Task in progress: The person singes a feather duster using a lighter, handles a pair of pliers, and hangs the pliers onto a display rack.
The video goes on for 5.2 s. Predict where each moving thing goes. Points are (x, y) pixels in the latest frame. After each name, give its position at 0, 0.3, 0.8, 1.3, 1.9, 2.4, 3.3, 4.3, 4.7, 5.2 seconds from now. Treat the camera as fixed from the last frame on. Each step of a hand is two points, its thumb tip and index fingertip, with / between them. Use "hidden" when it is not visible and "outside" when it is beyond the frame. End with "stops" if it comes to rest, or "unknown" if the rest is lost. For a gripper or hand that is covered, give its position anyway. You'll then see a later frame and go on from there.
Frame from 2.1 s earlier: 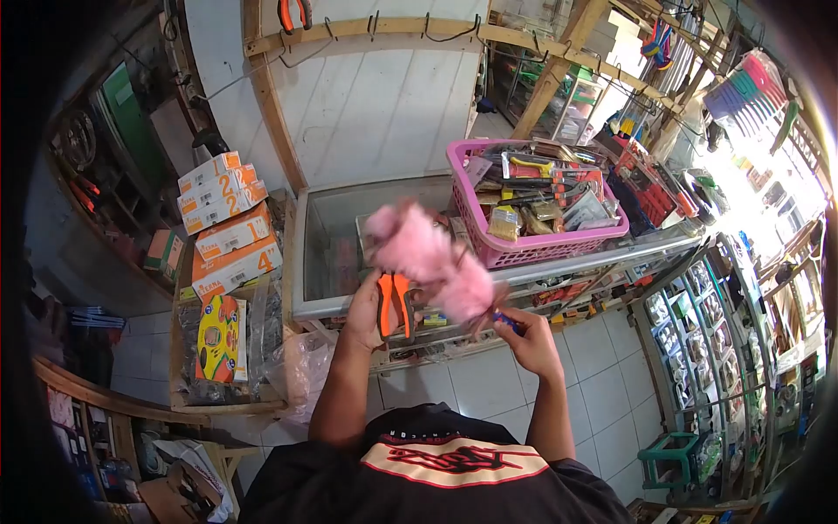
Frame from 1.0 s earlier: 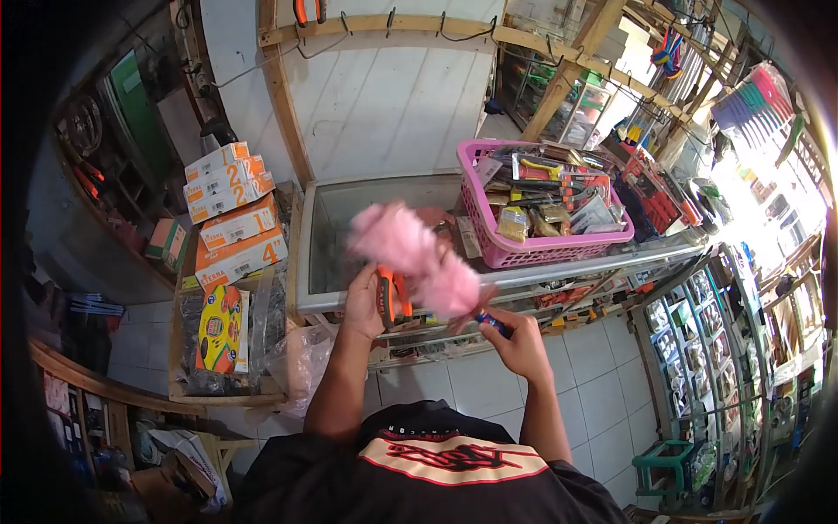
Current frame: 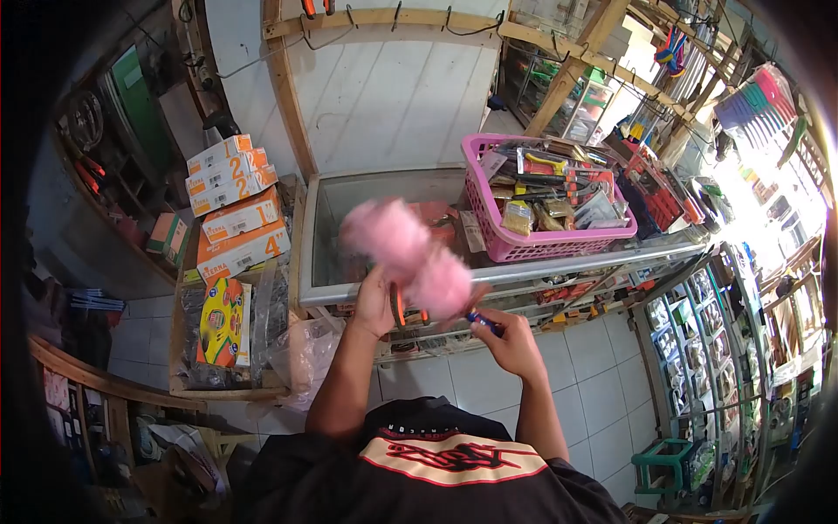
pink feather duster: (412, 262) (398, 274) (392, 270) (369, 279) (283, 294) (296, 282) (334, 238) (310, 252) (312, 215) (313, 202)
orange-handled pliers on a card: (398, 296) (403, 318) (426, 238) (354, 219) (255, 240) (271, 223) hidden (289, 213) (304, 257) (318, 257)
left hand: (384, 255)/(413, 252) (392, 265)/(412, 257) (409, 261)/(425, 255) (334, 244)/(370, 229) (233, 245)/(254, 221) (243, 229)/(264, 203) (286, 226)/(313, 200) (275, 243)/(303, 215) (277, 249)/(299, 239) (290, 253)/(319, 238)
right hand: (475, 326)/(478, 312) (474, 319)/(476, 306) (466, 316)/(468, 304) (445, 329)/(444, 315) (359, 311)/(358, 301) (377, 287)/(375, 277) (408, 262)/(403, 255) (388, 266)/(384, 259) (379, 261)/(376, 256) (368, 235)/(370, 237)

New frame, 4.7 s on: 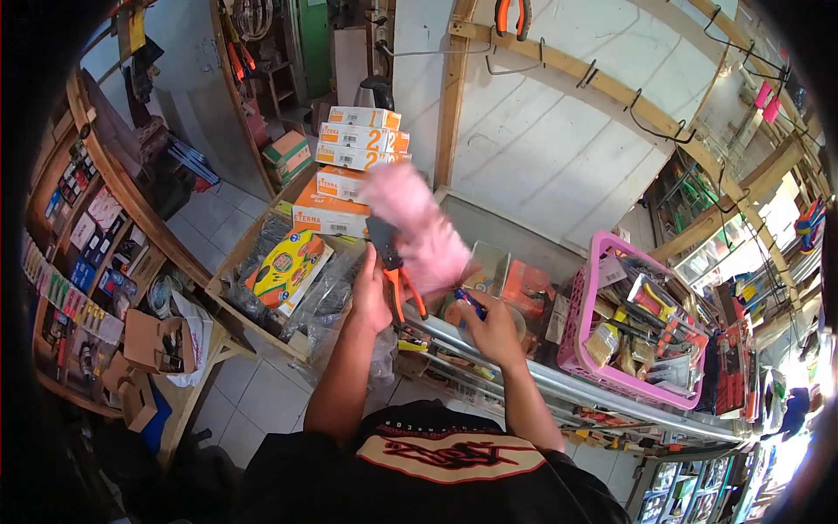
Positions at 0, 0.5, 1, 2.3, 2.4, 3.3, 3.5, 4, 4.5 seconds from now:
pink feather duster: (420, 232) (427, 219) (442, 234) (443, 241) stops
orange-handled pliers on a card: (392, 265) (404, 273) (396, 283) (519, 29) (544, 13) outside outside outside outside
left hand: (370, 245)/(397, 244) (380, 254)/(416, 256) (380, 270)/(406, 266) (513, 139)/(480, 20) (539, 119)/outside outside outside outside outside
right hand: (456, 312)/(457, 304) (461, 282)/(462, 283) (457, 290)/(467, 272) (538, 167)/(561, 41) (567, 146)/(583, 26) outside outside outside outside

